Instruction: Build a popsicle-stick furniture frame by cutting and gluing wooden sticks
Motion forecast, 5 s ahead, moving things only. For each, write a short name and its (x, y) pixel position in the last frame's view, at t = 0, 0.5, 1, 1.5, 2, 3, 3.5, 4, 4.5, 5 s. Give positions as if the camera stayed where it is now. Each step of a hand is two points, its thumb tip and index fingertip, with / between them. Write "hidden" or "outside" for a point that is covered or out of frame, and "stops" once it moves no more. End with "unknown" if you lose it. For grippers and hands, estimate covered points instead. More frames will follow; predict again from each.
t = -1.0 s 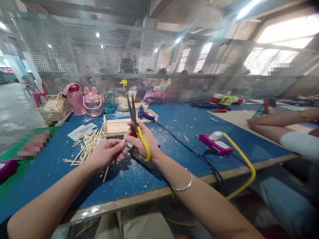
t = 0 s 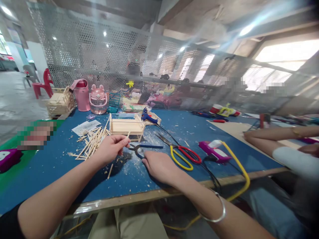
blue-handled cutting pliers: (144, 151) (144, 131) (160, 131) (147, 140) (146, 141) (141, 150) (141, 151) (144, 144) (148, 145) (146, 149)
short wooden stick: (128, 136) (137, 145) (134, 138) (130, 135) (131, 136) (129, 144) (129, 144) (128, 138) (131, 141) (133, 141)
left hand: (132, 139)/(130, 145) (142, 149)/(137, 156) (138, 142)/(136, 149) (135, 137)/(133, 144) (131, 136)/(131, 138) (132, 144)/(123, 158) (133, 144)/(124, 157) (130, 140)/(128, 148) (133, 147)/(132, 144) (133, 145)/(130, 157)
right hand: (144, 158)/(146, 161) (147, 138)/(150, 145) (152, 149)/(143, 133) (151, 150)/(139, 136) (149, 149)/(138, 144) (141, 156)/(136, 150) (142, 156)/(137, 148) (143, 150)/(140, 144) (151, 153)/(146, 148) (148, 158)/(139, 150)

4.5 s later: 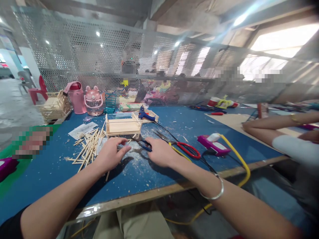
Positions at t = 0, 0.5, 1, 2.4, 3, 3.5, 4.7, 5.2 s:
scissors with yellow and red handles: (173, 144) (173, 144) (173, 144) (173, 144) (173, 144) (173, 144) (144, 128) (133, 139)
blue-handled cutting pliers: (145, 144) (142, 148) (142, 149) (138, 148) (149, 145) (146, 146) (152, 169) (152, 169)
short wooden stick: (128, 141) (130, 141) (129, 142) (123, 144) (124, 139) (120, 136) (122, 134) hidden
left hand: (130, 147)/(129, 144) (129, 145)/(127, 157) (132, 145)/(131, 158) (132, 143)/(125, 157) (127, 139)/(128, 143) (123, 136)/(123, 136) stops
right hand: (149, 151)/(144, 147) (146, 157)/(137, 150) (142, 155)/(135, 150) (135, 151)/(134, 146) (146, 152)/(147, 149) (142, 148)/(149, 137) (136, 135)/(137, 126) (125, 154)/(126, 134)

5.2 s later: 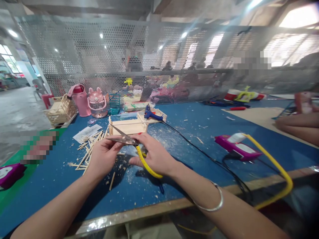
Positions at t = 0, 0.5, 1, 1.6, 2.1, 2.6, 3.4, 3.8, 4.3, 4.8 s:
scissors with yellow and red handles: (137, 145) (137, 147) (140, 148) (139, 145) (139, 147) (139, 149) (144, 141) (150, 137) (145, 138) (138, 146)
short wooden stick: hidden hidden hidden (126, 143) hidden hidden (132, 142) (135, 145) (125, 140) hidden
left hand: (125, 141)/(126, 140) (125, 142)/(128, 141) (126, 145)/(129, 145) (126, 141)/(129, 143) (126, 142)/(130, 144) (124, 144)/(129, 147) (134, 144)/(132, 146) (134, 149)/(135, 147) (126, 142)/(128, 142) (122, 140)/(125, 139)
right hand: (129, 161)/(129, 138) (129, 164)/(129, 139) (131, 163)/(131, 143) (131, 158)/(132, 145) (130, 165)/(129, 141) (130, 162)/(131, 144) (132, 148)/(134, 143) (135, 144)/(139, 134) (134, 148)/(136, 137) (129, 161)/(130, 139)

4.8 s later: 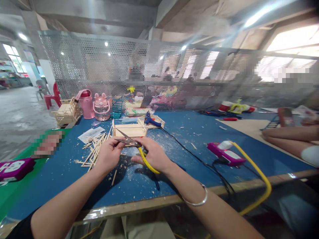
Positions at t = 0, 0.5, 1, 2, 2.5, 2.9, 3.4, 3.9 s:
left hand: (125, 141)/(128, 141) (126, 142)/(130, 142) (127, 143)/(132, 142) stops
right hand: (131, 160)/(132, 141) (131, 160)/(132, 142) (132, 155)/(134, 147) (130, 166)/(132, 142) (131, 168)/(132, 144) (131, 166)/(132, 145) (131, 162)/(134, 147) (132, 157)/(136, 151)

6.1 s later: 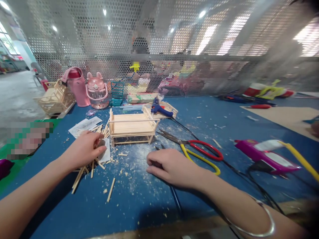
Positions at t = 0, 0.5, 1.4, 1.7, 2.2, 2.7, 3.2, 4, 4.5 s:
small white paper packet: (105, 151) (104, 154) (140, 170) (147, 172) stops
left hand: (105, 145)/(101, 145) (108, 150)/(101, 148) (132, 151)/(117, 157) (121, 148)/(120, 161) (125, 138)/(121, 147) (102, 127)/(102, 115) (110, 141)/(108, 140) (113, 136)/(112, 130) (115, 136)/(115, 130)
right hand: (149, 168)/(153, 170) (149, 169)/(153, 170) (134, 163)/(129, 143) (143, 163)/(141, 150) (119, 139)/(116, 137) (121, 132)/(118, 135) (121, 130)/(119, 132) (119, 131)/(118, 134) (118, 131)/(118, 134)

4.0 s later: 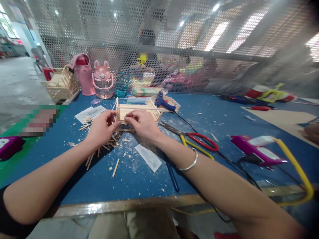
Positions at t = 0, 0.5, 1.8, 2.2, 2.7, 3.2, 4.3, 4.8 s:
left hand: (120, 122)/(119, 117) (122, 122)/(121, 117) (121, 120)/(120, 120) (105, 106)/(106, 110) (112, 108)/(109, 98) (123, 119)/(117, 110) (124, 128)/(127, 121) (124, 128)/(126, 121)

